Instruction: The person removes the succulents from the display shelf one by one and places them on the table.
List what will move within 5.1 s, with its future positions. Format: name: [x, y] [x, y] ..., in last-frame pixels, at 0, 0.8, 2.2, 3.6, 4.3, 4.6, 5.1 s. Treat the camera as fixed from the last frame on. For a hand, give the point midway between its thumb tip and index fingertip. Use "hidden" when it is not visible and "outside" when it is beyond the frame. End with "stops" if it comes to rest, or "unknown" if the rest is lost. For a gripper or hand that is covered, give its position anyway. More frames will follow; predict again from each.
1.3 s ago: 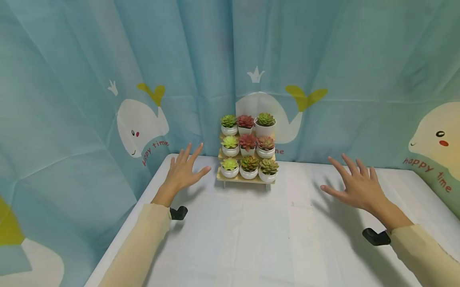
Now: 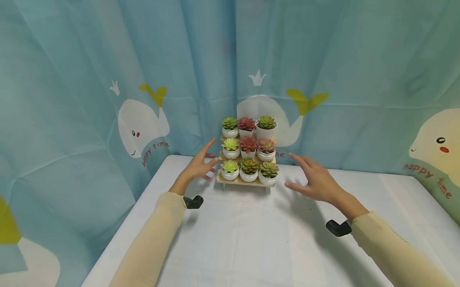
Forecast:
green pink-tipped succulent in white pot: [269, 173] [269, 173] [269, 173] [283, 163] [300, 163] [302, 164] [305, 168]
right hand: [288, 170] [273, 170] [271, 175] [284, 164] [302, 164] [304, 166] [307, 169]

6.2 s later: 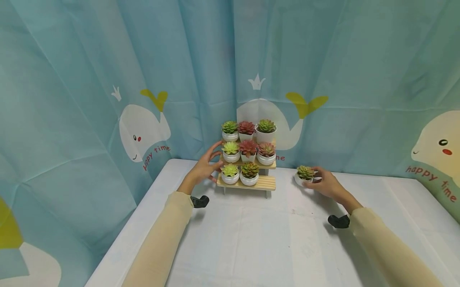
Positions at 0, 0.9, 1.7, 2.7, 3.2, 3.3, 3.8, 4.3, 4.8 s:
right hand: [306, 176] [308, 174] [310, 162] [282, 166] [265, 174] [263, 175] [256, 176] [252, 175] [251, 175]

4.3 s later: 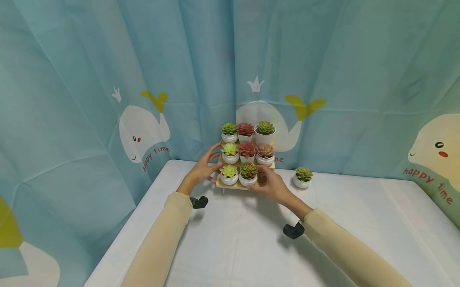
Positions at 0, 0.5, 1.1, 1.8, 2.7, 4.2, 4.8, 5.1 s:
dark green red-tipped succulent in white pot: [248, 175] [248, 174] [249, 175] [250, 175] [267, 176] [328, 176] [324, 179] [324, 180]
right hand: [251, 176] [250, 176] [250, 176] [252, 177] [269, 177] [331, 178] [325, 182] [325, 183]

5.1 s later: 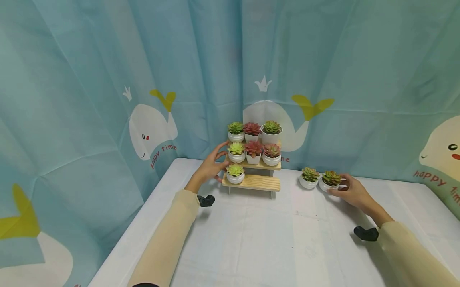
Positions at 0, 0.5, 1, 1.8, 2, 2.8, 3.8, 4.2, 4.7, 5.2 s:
right hand: [332, 184] [332, 183] [335, 181] [342, 171] [342, 169] [311, 168] [255, 175] [244, 175] [239, 174] [237, 175]

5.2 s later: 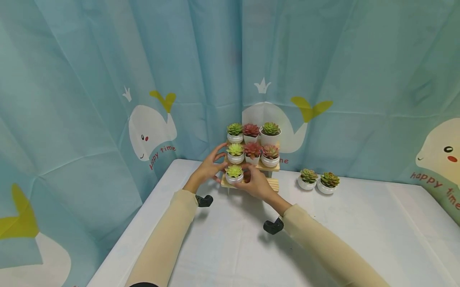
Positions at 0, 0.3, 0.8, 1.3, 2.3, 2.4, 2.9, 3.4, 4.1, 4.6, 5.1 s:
light green succulent in white pot: [234, 175] [234, 175] [234, 175] [234, 175] [241, 180] [243, 181] [256, 184] [287, 181] [332, 177] [346, 178] [354, 182]
right hand: [236, 176] [236, 176] [236, 176] [237, 176] [243, 180] [245, 181] [259, 183] [289, 182] [335, 178] [350, 180] [358, 184]

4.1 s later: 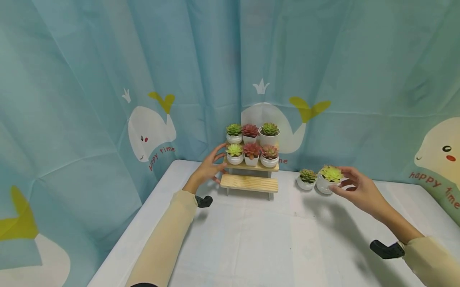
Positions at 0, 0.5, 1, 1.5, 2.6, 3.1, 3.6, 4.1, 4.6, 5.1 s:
light green succulent in white pot: [331, 177] [345, 178] [353, 182] [351, 186] stops
right hand: [333, 178] [349, 180] [357, 183] [355, 188] [354, 190] [354, 190] [353, 190] [356, 187] [363, 174] [347, 165]

